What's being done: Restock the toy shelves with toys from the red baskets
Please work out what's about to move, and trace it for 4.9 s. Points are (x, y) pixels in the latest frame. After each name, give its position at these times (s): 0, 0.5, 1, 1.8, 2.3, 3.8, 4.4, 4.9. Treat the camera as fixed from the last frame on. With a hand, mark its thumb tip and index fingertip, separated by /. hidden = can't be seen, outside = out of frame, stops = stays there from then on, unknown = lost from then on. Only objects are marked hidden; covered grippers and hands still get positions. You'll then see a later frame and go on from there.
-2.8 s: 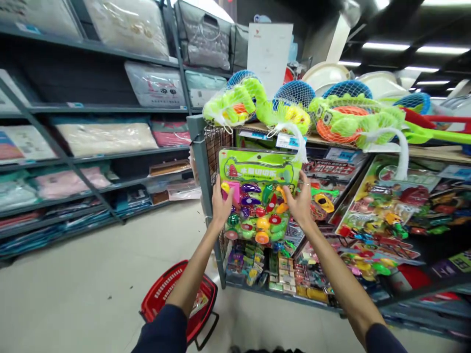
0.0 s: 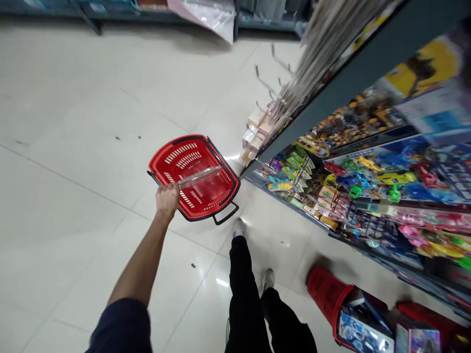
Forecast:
green farm toy set pack: (193, 178) outside hidden hidden hidden hidden hidden hidden
left hand: (175, 191)/(178, 190) outside unknown

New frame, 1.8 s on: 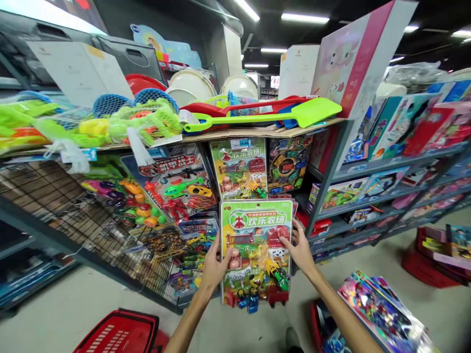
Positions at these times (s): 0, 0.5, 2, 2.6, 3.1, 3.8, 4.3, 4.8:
green farm toy set pack: (256, 252) (246, 184) (242, 175) (241, 178) (237, 177) (226, 178) (228, 179) (229, 174)
left hand: (232, 247)/(221, 230) (229, 184)/(212, 174) (233, 204)/(224, 193) (232, 207)/(222, 200) (229, 204)/(219, 197) (232, 204)/(219, 199) (228, 201)/(218, 199) (227, 203)/(217, 200)
right hand: (282, 235)/(292, 217) (268, 171)/(273, 156) (264, 193)/(269, 181) (265, 199)/(269, 188) (259, 201)/(265, 189) (262, 206)/(267, 192) (258, 208)/(260, 193) (265, 199)/(261, 192)

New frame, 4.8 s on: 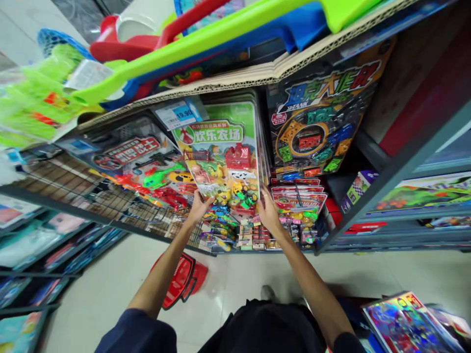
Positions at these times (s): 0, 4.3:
green farm toy set pack: (221, 157) (224, 181)

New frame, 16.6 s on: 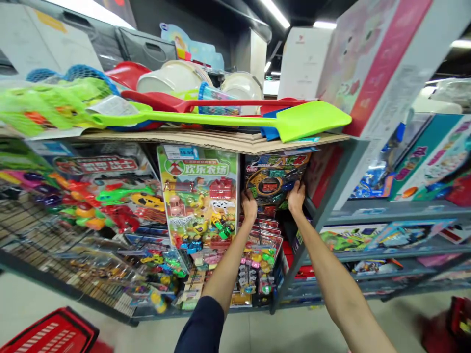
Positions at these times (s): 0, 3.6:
dark tank battle toy pack: (272, 182) (280, 206)
right hand: (299, 181)/(298, 181) outside

